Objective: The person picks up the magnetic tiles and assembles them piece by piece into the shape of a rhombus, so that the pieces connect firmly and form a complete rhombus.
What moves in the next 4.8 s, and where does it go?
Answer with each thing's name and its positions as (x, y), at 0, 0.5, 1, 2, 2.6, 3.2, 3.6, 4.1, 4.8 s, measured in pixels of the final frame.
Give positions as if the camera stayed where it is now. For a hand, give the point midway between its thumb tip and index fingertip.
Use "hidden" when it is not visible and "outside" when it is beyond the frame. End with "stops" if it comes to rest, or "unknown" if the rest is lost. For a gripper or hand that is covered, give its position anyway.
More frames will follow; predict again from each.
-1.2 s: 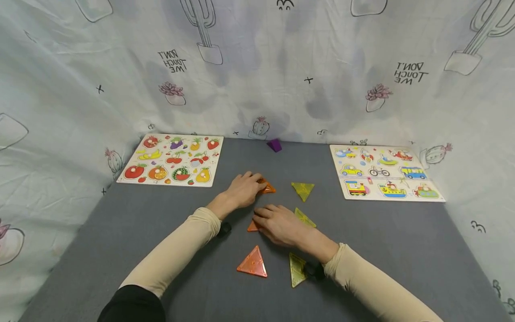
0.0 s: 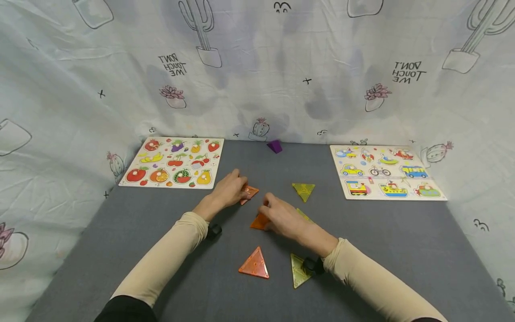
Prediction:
orange triangular magnetic tile: (249, 193) (249, 195) (251, 199) (252, 202) (256, 203) (258, 205) (258, 204) (255, 213) (256, 214)
orange triangular magnetic tile: (260, 222) (264, 215) (269, 208) (273, 204) (270, 204) (266, 204) (266, 203) (263, 203) (261, 201)
left hand: (245, 193) (243, 197) (245, 201) (248, 206) (251, 207) (252, 207) (254, 205) (258, 199) (254, 201)
right hand: (260, 223) (265, 215) (268, 205) (273, 201) (268, 199) (263, 200) stops

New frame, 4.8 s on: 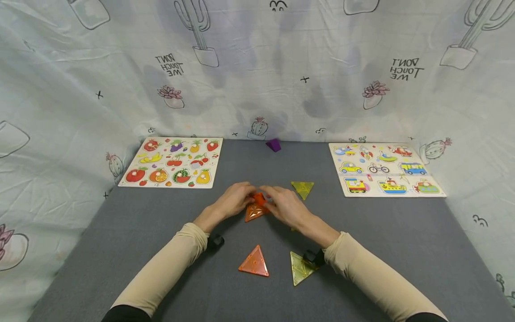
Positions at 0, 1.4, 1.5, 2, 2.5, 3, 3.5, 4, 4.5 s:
orange triangular magnetic tile: (254, 213) (252, 197) stops
orange triangular magnetic tile: (260, 200) (247, 186) stops
orange triangular magnetic tile: (254, 262) (254, 262) (254, 262) (254, 263) (253, 262) (251, 261) (253, 255) (260, 230) (267, 212)
left hand: (253, 200) (238, 193) stops
right hand: (258, 198) (252, 241) (250, 245) (246, 257) (249, 262) (250, 265) (251, 259) (259, 231) (267, 209)

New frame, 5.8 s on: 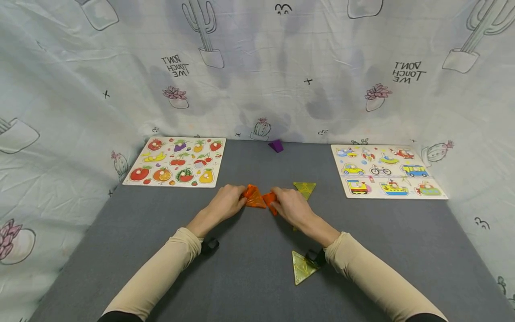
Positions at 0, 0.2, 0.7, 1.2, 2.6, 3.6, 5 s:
orange triangular magnetic tile: (270, 201) (270, 201) (271, 200) (268, 200) (263, 199) (264, 199) (256, 192)
left hand: (242, 200) (241, 200) (241, 202) (243, 204) (248, 204) (257, 195) (251, 182)
right hand: (268, 199) (269, 198) (269, 196) (265, 198) (267, 205) (296, 204) (298, 205)

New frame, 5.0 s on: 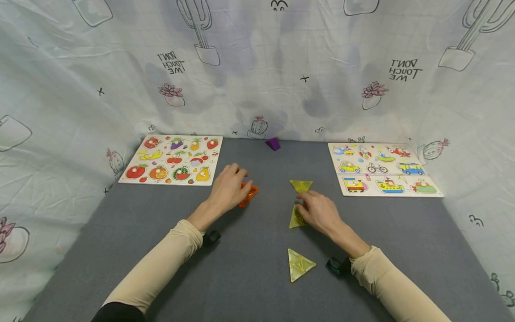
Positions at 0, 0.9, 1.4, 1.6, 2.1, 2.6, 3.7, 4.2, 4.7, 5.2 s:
yellow triangular magnetic tile: (302, 186) (304, 188) (297, 192) (294, 195) (291, 202) (292, 203) (291, 208) (291, 208) (293, 209) (297, 209)
yellow triangular magnetic tile: (297, 219) (298, 214) (304, 210) (305, 208) (310, 206) (310, 204) (303, 203) (302, 203) (303, 201) (307, 200)
yellow triangular magnetic tile: (299, 265) (299, 265) (299, 265) (299, 265) (299, 265) (299, 265) (300, 266) (302, 265) (296, 259) (275, 212)
left hand: (247, 181) (295, 195) (288, 198) (284, 202) (282, 209) (283, 212) (294, 254) (294, 265) (286, 258) (264, 216)
right hand: (295, 203) (294, 217) (301, 213) (303, 210) (307, 206) (306, 200) (298, 200) (298, 200) (300, 200) (305, 199)

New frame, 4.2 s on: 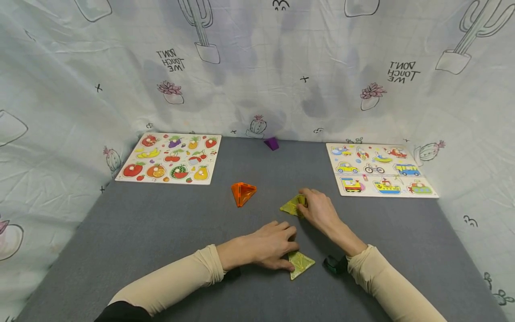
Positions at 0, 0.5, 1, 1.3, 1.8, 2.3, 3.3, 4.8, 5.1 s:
yellow triangular magnetic tile: (300, 264) (294, 258) (274, 212) (275, 202) (283, 196) (290, 202) stops
left hand: (293, 264) (285, 258) (263, 216) (265, 207) (277, 206) (285, 211) (274, 198) (241, 187) (244, 189)

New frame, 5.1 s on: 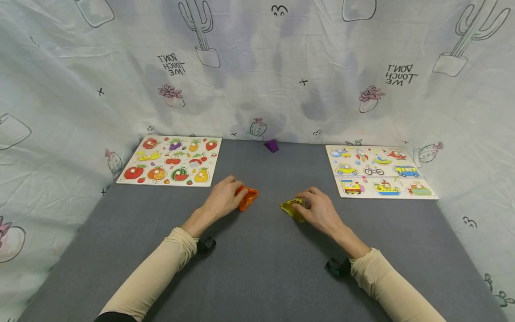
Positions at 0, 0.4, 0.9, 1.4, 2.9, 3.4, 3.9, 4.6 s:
orange triangular magnetic tile: (247, 201) (250, 202) (252, 204) (257, 206) (267, 208) (271, 209) stops
orange triangular magnetic tile: (242, 192) (245, 195) (248, 197) (253, 200) (262, 202) (267, 203) stops
orange triangular magnetic tile: (250, 192) (252, 193) (255, 195) (258, 196) (267, 198) (271, 200) stops
left hand: (243, 191) (242, 193) (246, 197) (252, 201) (263, 204) stops

